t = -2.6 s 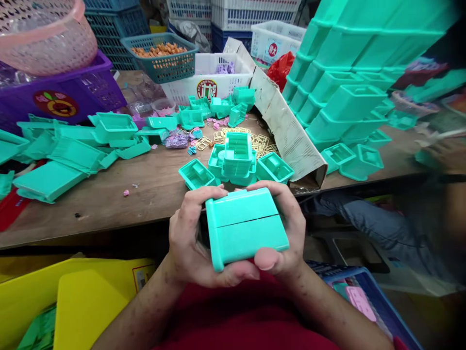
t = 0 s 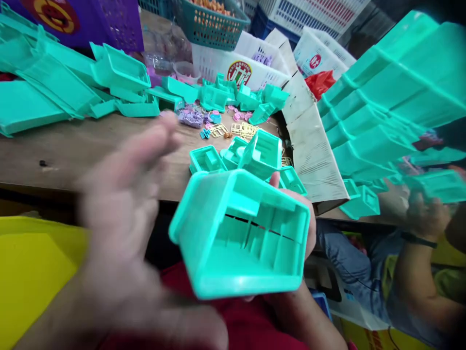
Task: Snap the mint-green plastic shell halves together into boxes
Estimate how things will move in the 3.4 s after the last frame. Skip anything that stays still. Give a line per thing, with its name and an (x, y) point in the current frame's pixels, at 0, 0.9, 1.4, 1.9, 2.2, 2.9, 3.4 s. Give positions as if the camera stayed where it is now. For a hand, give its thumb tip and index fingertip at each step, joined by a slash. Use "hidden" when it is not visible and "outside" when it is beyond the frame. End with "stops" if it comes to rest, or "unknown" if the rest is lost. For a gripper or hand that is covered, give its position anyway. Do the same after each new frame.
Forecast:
mint-green plastic box: hidden (255, 250) (250, 252) (225, 234) (226, 241) (232, 257) (244, 254)

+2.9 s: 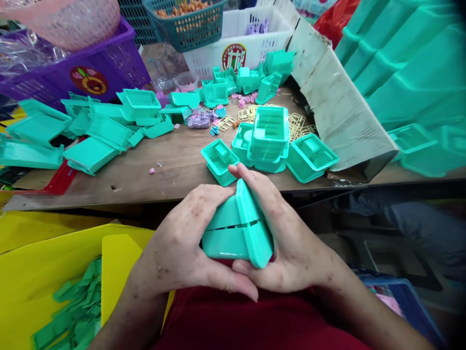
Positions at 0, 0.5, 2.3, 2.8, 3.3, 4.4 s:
mint-green plastic box: (237, 228) (256, 227) (278, 271) (273, 280) (272, 259) (270, 254)
left hand: (262, 301)/(247, 193) (271, 246)/(258, 201) (289, 330)/(288, 248) unknown
right hand: (234, 286)/(242, 169) (264, 245)/(249, 179) unknown

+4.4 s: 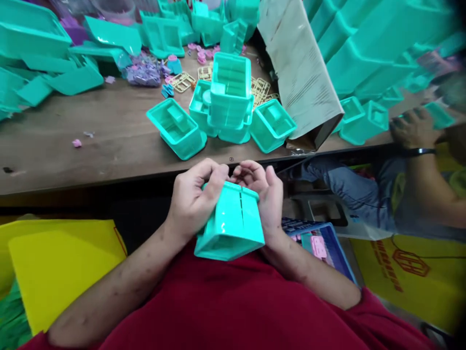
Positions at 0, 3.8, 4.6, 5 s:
mint-green plastic box: (230, 224) (200, 189) (65, 130) (175, 152)
left hand: (236, 170)/(228, 185) (211, 212)/(164, 138) (96, 153)/(36, 59) (176, 193)/(131, 100)
right hand: (270, 168)/(240, 167) (278, 119)/(250, 119) (272, 175)/(234, 155) (160, 218)/(186, 83)

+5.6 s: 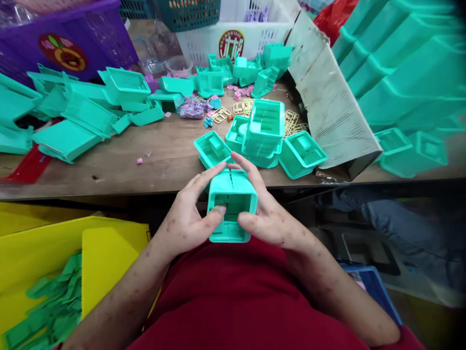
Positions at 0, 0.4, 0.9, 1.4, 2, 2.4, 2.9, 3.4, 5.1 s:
mint-green plastic box: (232, 204) (232, 205) (224, 202) (243, 201) (252, 218) (223, 239) (248, 208) (255, 209) (266, 214)
left hand: (226, 204)/(228, 164) (226, 203)/(227, 165) (229, 228)/(189, 153) (253, 249)/(223, 164) (245, 272)/(231, 173) (234, 215)/(242, 214) (266, 233)/(246, 187) (277, 235)/(256, 189) (232, 236)/(237, 176)
right hand: (227, 222)/(228, 155) (229, 218)/(225, 160) (244, 249)/(242, 162) (254, 241)/(255, 177) (298, 233)/(268, 161) (219, 277)/(217, 178) (276, 183)/(243, 170) (275, 185)/(250, 175) (253, 263)/(257, 188)

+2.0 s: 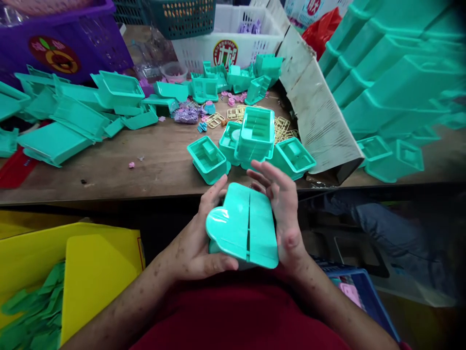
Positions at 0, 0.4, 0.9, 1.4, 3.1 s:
mint-green plastic box: (242, 226) (214, 247) (240, 215) (247, 216) (256, 221)
left hand: (236, 280)/(223, 181) (225, 222)/(234, 220) (257, 240)/(237, 195) (268, 242)/(246, 196) (224, 243)/(230, 183)
right hand: (285, 241)/(259, 169) (209, 286)/(209, 185) (266, 191)/(235, 177) (265, 192)/(241, 182) (245, 271)/(249, 195)

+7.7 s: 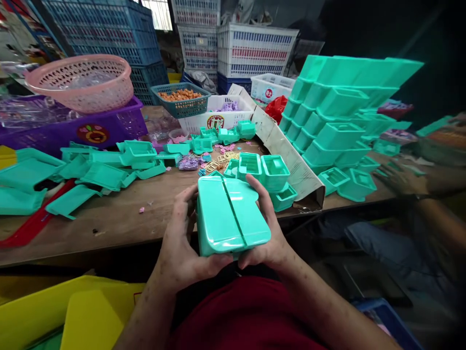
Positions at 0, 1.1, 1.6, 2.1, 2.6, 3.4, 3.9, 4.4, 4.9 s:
plain mint-green shell half: (217, 216) (238, 226) (207, 229) (171, 268) (235, 220) (285, 238) (249, 219) (246, 246) (251, 234)
mint-green shell half with rounded tab: (248, 210) (272, 226) (240, 224) (204, 237) (229, 193) (265, 211) (255, 214) (247, 216) (244, 209)
left hand: (233, 257)/(203, 185) (254, 278)/(230, 196) (226, 284)/(196, 202) (162, 285)/(167, 221) (243, 233)/(209, 192) (282, 267)/(251, 211) (230, 194)/(243, 201) (248, 269)/(249, 208) (268, 266)/(234, 199)
right hand: (243, 280)/(242, 175) (266, 304)/(267, 182) (231, 298)/(238, 181) (201, 284)/(179, 216) (273, 210)/(244, 177) (323, 190)/(278, 192) (261, 217)/(266, 169) (257, 198)/(236, 197) (283, 205)/(250, 193)

